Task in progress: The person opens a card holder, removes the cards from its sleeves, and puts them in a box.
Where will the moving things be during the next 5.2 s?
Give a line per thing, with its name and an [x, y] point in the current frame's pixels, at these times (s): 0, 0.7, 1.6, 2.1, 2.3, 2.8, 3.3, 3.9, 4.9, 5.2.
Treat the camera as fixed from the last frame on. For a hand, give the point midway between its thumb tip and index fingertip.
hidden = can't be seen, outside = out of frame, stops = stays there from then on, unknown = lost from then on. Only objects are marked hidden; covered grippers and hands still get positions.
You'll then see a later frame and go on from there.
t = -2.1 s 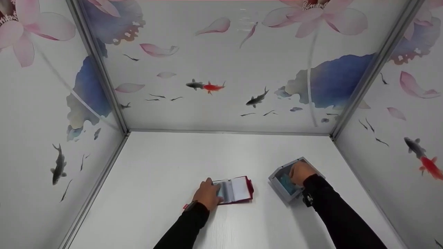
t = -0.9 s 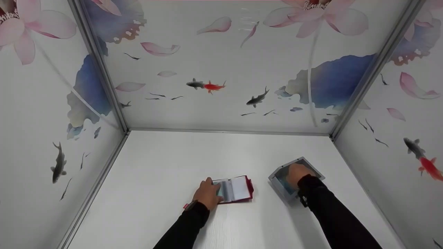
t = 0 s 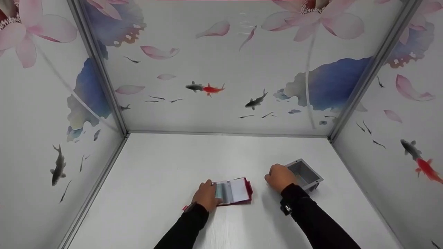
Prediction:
right hand: [272, 179] [234, 195] [230, 190] [241, 194] [243, 197] [243, 199] [233, 197] [231, 193] stops

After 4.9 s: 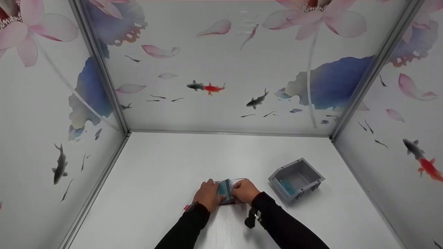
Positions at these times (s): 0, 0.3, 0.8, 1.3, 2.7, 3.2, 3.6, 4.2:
teal card: [224, 190] [224, 190] [225, 190] [228, 190] [240, 183] [262, 169] [279, 165] [294, 170]
right hand: [234, 193] [234, 191] [235, 192] [238, 190] [250, 183] [272, 171] [288, 166] [308, 171]

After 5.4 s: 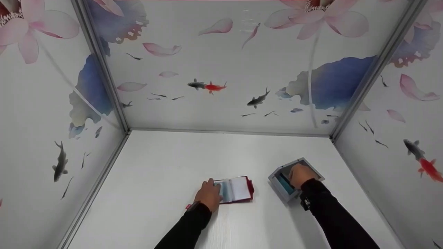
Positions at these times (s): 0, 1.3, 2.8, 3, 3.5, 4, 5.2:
right hand: [294, 181] [294, 179] [239, 194] [235, 196] [235, 193] [242, 186] [236, 191]

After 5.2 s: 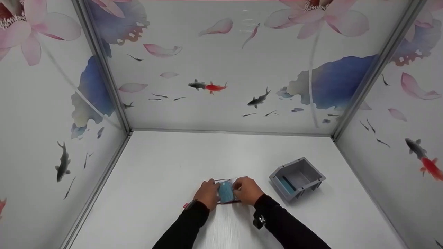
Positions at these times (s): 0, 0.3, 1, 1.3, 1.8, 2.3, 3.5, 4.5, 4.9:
teal card: [226, 192] [226, 191] [226, 190] [227, 190] [229, 189] [234, 186] [263, 174] [291, 177] [288, 181]
right hand: [237, 191] [237, 188] [237, 194] [236, 194] [237, 190] [242, 187] [271, 176] [303, 177] [298, 181]

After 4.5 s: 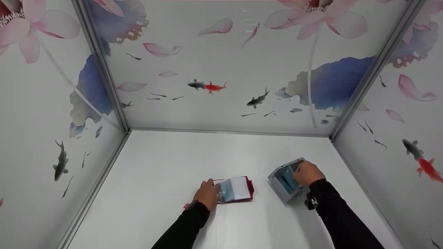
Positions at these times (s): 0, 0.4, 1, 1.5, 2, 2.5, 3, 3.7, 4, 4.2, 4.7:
right hand: [301, 177] [296, 181] [293, 180] [292, 179] [292, 180] [284, 177] [252, 180] [231, 197] [231, 195] [232, 191] [234, 186]

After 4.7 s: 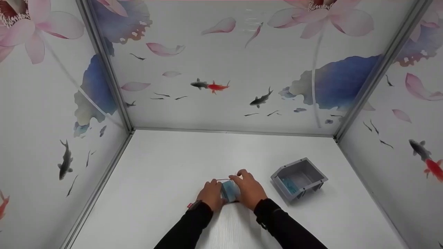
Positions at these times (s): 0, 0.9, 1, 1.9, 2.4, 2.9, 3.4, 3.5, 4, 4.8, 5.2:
teal card: [229, 191] [228, 191] [228, 191] [229, 190] [237, 187] [249, 180] [272, 173] [275, 172] [288, 173] [290, 180] [288, 181]
right hand: [237, 186] [237, 194] [237, 194] [240, 196] [249, 192] [261, 184] [285, 178] [290, 176] [301, 175] [303, 179] [298, 179]

